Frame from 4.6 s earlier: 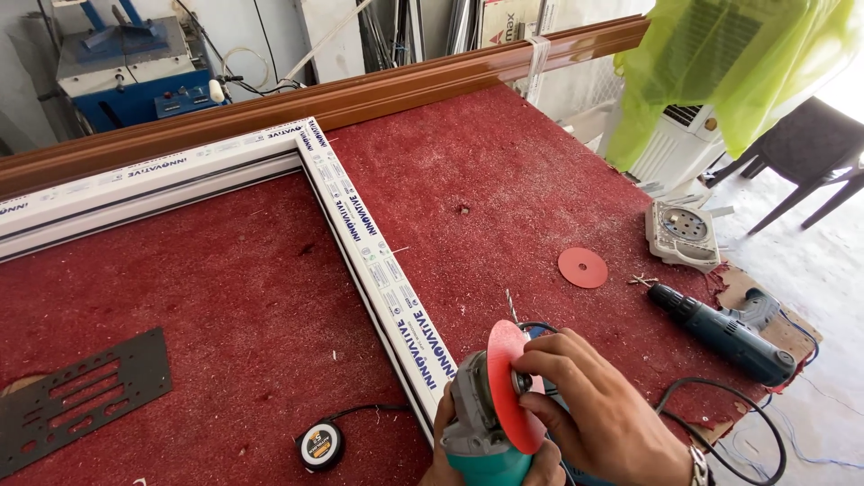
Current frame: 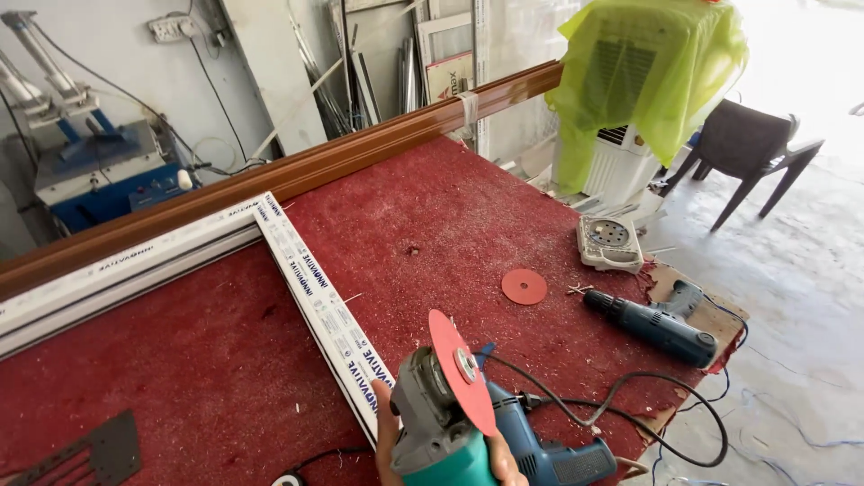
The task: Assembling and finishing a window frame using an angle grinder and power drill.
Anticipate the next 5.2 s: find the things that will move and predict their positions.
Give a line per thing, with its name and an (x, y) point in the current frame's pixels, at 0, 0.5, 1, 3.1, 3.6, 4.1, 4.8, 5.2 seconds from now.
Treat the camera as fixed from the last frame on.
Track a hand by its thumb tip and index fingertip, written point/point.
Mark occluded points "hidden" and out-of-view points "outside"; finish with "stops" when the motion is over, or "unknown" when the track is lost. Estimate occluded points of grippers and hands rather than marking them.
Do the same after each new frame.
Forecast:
black power cord with plug: (675, 389) (675, 389) (675, 389) hidden outside (711, 245) stops
white extension socket reel: (609, 242) (609, 242) (609, 242) (609, 242) (609, 242) (609, 242) (609, 242) (619, 225)

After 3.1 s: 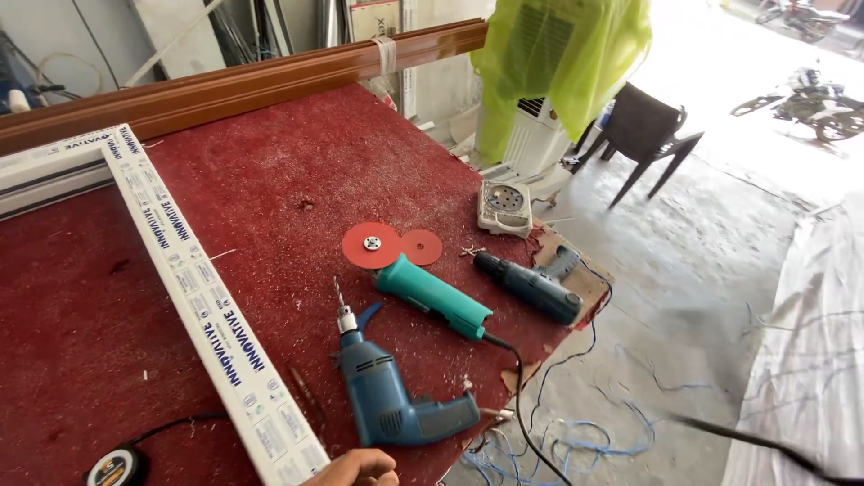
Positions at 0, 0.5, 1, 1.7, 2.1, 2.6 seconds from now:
black power cord with plug: hidden (708, 218) (582, 219) stops

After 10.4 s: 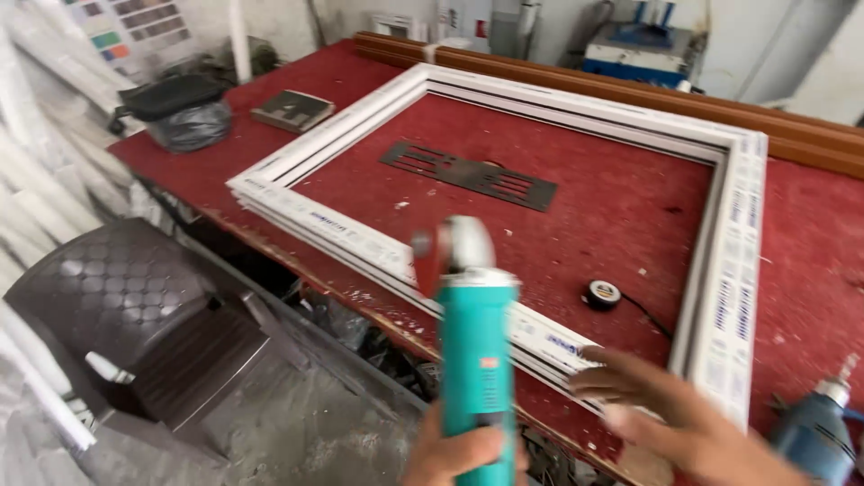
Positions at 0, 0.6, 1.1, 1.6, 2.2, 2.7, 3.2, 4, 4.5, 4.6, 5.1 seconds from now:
teal angle grinder with red disc: (475, 348) (520, 274) (513, 205) (482, 231) (505, 243) (506, 250) (500, 244) (503, 251) stops
left hand: (493, 433)/(501, 411) (540, 346)/(539, 322) unknown
right hand: (629, 408)/(604, 355) (515, 254)/(499, 269) (486, 177)/(480, 198) (454, 222)/(464, 238) (470, 238)/(480, 249) (471, 242)/(485, 255) (468, 233)/(478, 247) (468, 241)/(475, 253) (465, 246)/(477, 257) stops

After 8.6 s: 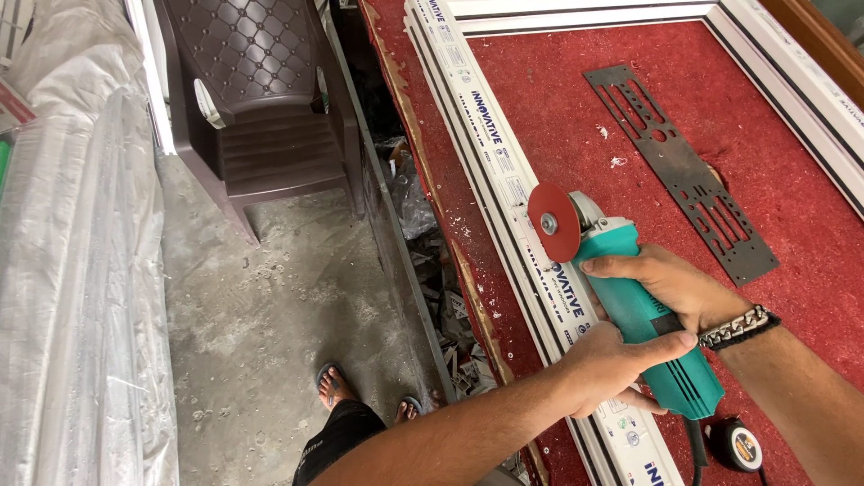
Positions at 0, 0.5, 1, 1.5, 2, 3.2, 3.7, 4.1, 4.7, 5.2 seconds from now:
left hand: (683, 343)/(671, 348) (684, 344)/(671, 350) (684, 346)/(671, 353) (685, 344)/(668, 354) (682, 341)/(669, 350) (683, 349)/(667, 357) (681, 351)/(669, 363) (685, 354)/(674, 363) (686, 356)/(673, 370) (680, 344)/(666, 359)

